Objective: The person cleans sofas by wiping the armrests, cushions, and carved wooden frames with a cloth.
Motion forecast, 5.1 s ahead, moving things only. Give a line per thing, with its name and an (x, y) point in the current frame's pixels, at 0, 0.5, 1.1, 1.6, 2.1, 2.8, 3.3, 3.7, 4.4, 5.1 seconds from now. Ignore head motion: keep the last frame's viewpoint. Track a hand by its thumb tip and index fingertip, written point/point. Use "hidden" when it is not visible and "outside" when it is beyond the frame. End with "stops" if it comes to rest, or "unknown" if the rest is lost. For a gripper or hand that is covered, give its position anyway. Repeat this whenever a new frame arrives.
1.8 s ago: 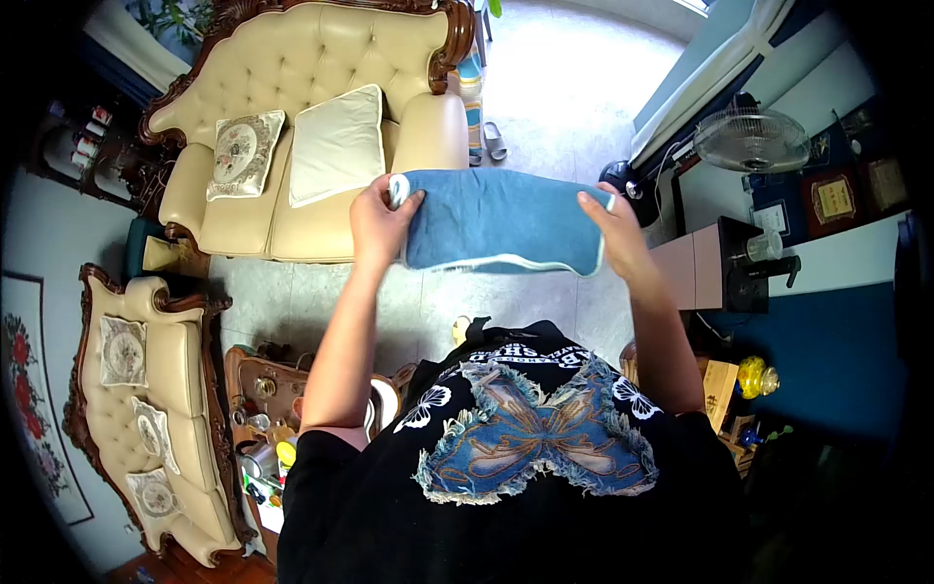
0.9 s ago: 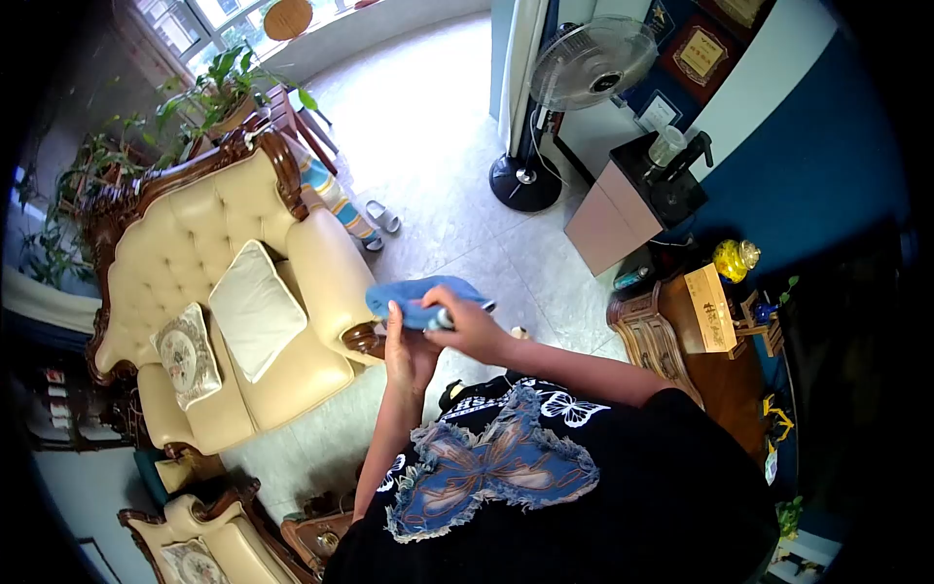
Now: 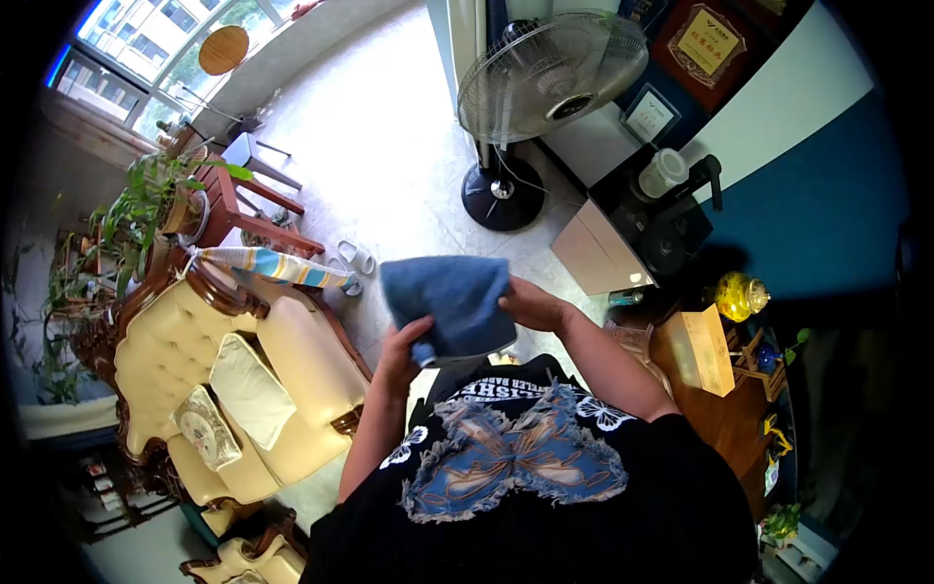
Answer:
blue cleaning cloth: (448, 307) (533, 218) (563, 218) (501, 252) (459, 276) (450, 287) (449, 289) (445, 297) stops
black pedestal fan: (549, 82) (549, 82) (549, 82) (557, 98) (553, 99) (559, 91) (553, 92) (540, 95) (535, 110) (544, 116)
left hand: (429, 322)/(433, 304) (415, 150)/(421, 155) (490, 79)/(491, 68) (517, 97)/(523, 80) (524, 98)/(525, 76) (523, 98)/(523, 81) (519, 98)/(523, 85) (510, 96)/(520, 85) (508, 103)/(524, 91) (529, 96)/(543, 94)
right hand: (495, 305)/(474, 271) (540, 223)/(549, 215) (566, 222)/(581, 226) (499, 259)/(511, 269) (452, 281)/(464, 294) (437, 289)/(450, 301) (437, 292)/(447, 303) (436, 300)/(444, 312) stops

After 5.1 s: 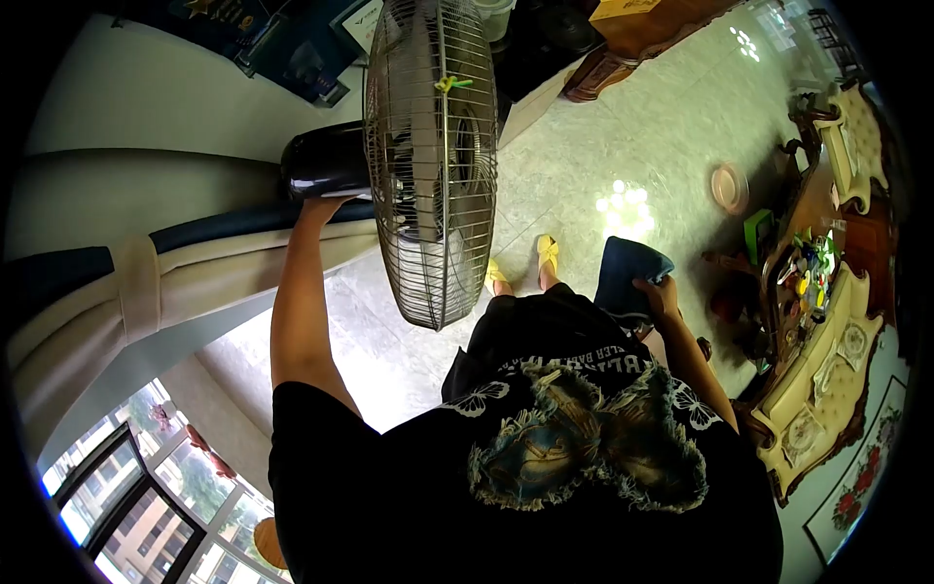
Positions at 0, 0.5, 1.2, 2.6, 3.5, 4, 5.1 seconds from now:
blue cleaning cloth: (629, 274) (635, 273) (694, 270) (640, 450) (670, 430) (643, 453) (701, 383)
black pedestal fan: (423, 161) (380, 154) (474, 275) stops
left hand: (353, 188)/(344, 170) (328, 215)/(322, 198) (523, 244)/(523, 235) (732, 316)/(729, 318) (714, 383)/(712, 389) (714, 372)/(711, 377) (709, 421)/(705, 423)
right hand: (636, 286)/(640, 274) (638, 284)/(648, 279) (695, 282)/(690, 278) (648, 440)/(646, 442) (673, 424)/(675, 420) (641, 445)/(648, 446) (693, 370)/(686, 373)

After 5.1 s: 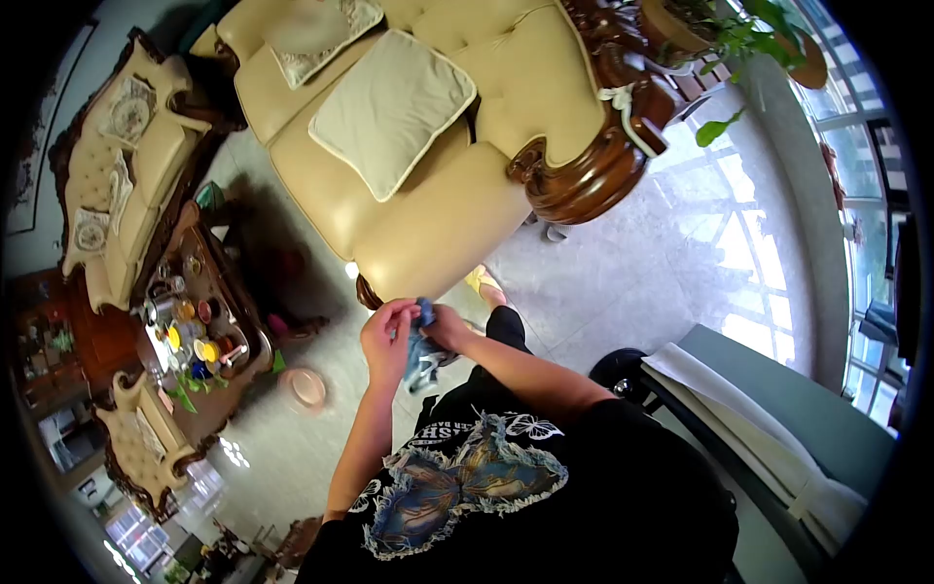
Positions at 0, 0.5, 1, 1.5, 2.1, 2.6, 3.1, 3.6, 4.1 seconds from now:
blue cleaning cloth: (422, 343) (651, 103) (636, 139) (684, 199) (489, 265) (515, 289) (661, 1) (727, 71) (684, 56)
left hand: (407, 312)/(410, 304) (425, 335)/(431, 329) (373, 347)/(379, 339) (359, 371)/(364, 364) (384, 354)/(390, 345) (508, 272)/(503, 247) (652, 132)/(615, 96) (645, 138)/(609, 119) (643, 138)/(605, 119)
right hand: (418, 331)/(416, 311) (681, 152)/(642, 116) (633, 203)/(615, 141) (683, 241)/(712, 197) (522, 273)/(512, 230) (530, 290)/(510, 265) (672, 35)/(666, 3) (738, 67)/(727, 39) (698, 45)/(698, 43)

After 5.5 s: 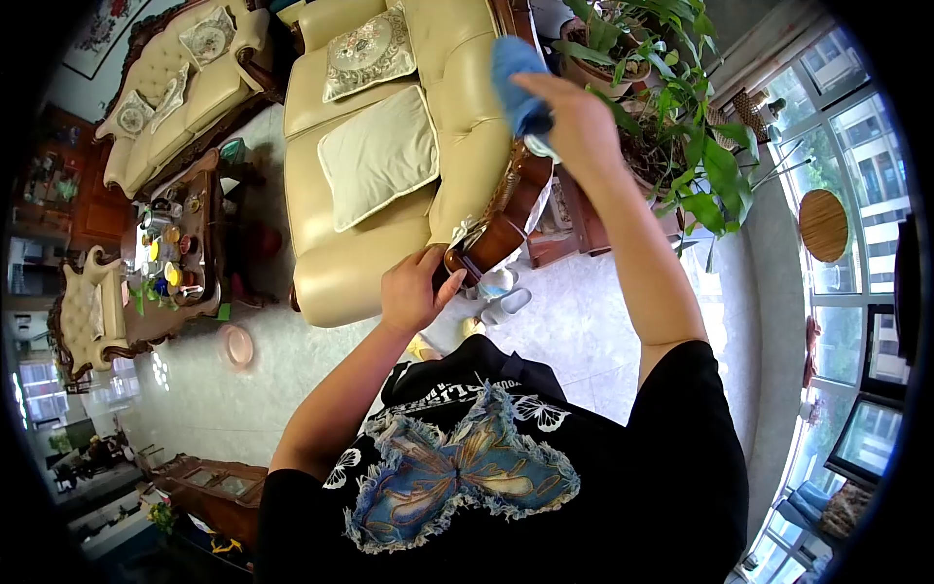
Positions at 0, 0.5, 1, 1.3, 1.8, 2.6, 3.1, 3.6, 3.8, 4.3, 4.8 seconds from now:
blue cleaning cloth: (522, 91) (602, 216) (581, 186) (545, 156) (652, 178) (463, 239) (598, 282) (562, 241) (560, 102) (469, 199) (500, 177)
left hand: (462, 273)/(445, 252) (460, 271)/(444, 250) (463, 273)/(444, 247) (463, 273)/(445, 248) (463, 273)/(445, 250) (440, 267)/(438, 254) (444, 268)/(444, 252) (442, 267)/(442, 252) (444, 269)/(442, 253) (448, 264)/(449, 248) (451, 264)/(448, 252)
right hand: (546, 111)/(517, 78) (618, 211)/(602, 182) (607, 212)/(584, 184) (564, 184)/(561, 135) (667, 179)/(663, 140) (497, 277)/(460, 240) (617, 282)/(621, 246) (597, 222)/(584, 196) (581, 97)/(568, 68) (487, 192)/(480, 190) (533, 203)/(500, 192)

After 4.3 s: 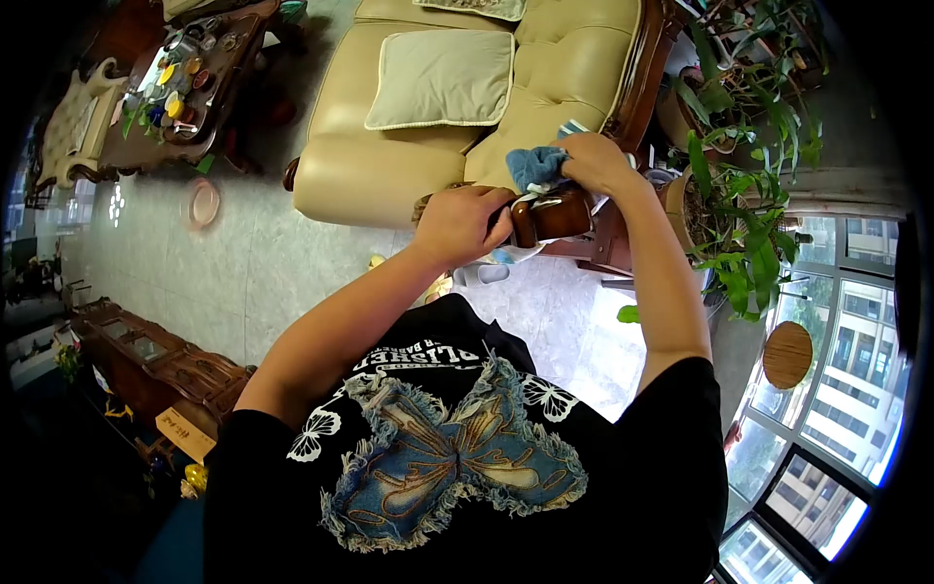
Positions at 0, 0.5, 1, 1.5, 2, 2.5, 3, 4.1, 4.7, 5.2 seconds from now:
blue cleaning cloth: (543, 162) (586, 159) (647, 256) (612, 184) (645, 205) (568, 234) (512, 186) (465, 186) (389, 94) (337, 164)
left hand: (506, 213)/(510, 198) (508, 214)/(508, 201) (511, 215)/(513, 201) (507, 212)/(511, 197) (507, 211)/(510, 197) (502, 208)/(506, 197) (493, 218)/(496, 204) (237, 280)/(238, 273) (237, 300)/(238, 294) (247, 267)/(249, 263)
right hand: (566, 165)/(556, 159) (600, 199)/(578, 173) (672, 261)/(681, 251) (601, 225)/(597, 192) (629, 238)/(652, 219) (563, 283)/(554, 239) (514, 247)/(523, 175) (455, 207)/(447, 172) (399, 113)/(412, 87) (322, 183)/(325, 170)

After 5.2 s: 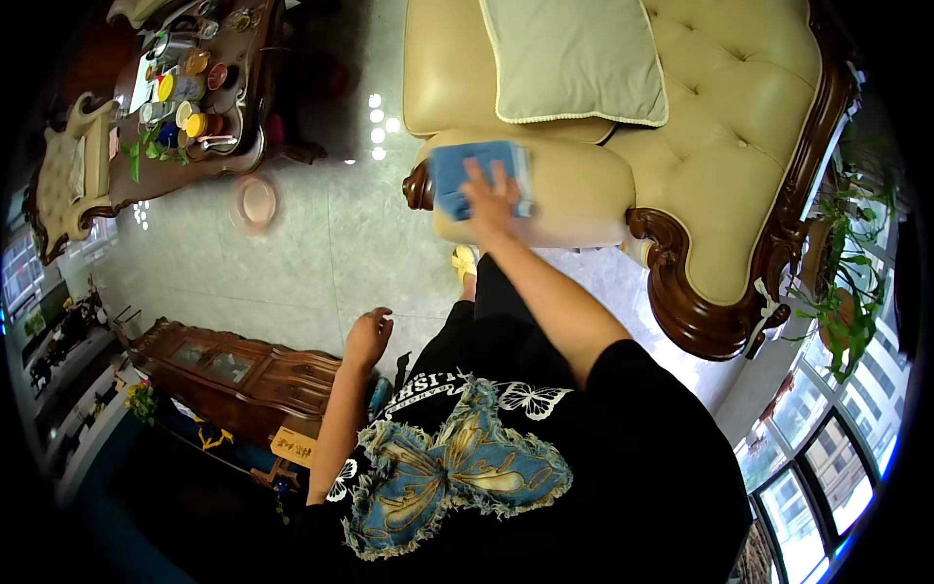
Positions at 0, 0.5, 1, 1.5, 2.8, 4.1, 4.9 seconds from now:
blue cleaning cloth: (479, 178) (624, 159) (471, 156) (645, 192) (636, 187) (543, 420) hidden
floral cushion with plain cream back: (574, 55) (574, 55) (574, 55) (574, 55) outside outside (501, 346)
left hand: (391, 323)/(389, 315) (410, 326)/(408, 317) (431, 300)/(430, 291) (479, 242)/(482, 239) outside outside (408, 254)/(409, 262)
right hand: (461, 202)/(464, 188) (615, 159)/(623, 156) (467, 186)/(448, 180) (624, 203)/(634, 194) (620, 193)/(629, 177) (562, 421)/(574, 390) (551, 412)/(539, 415)

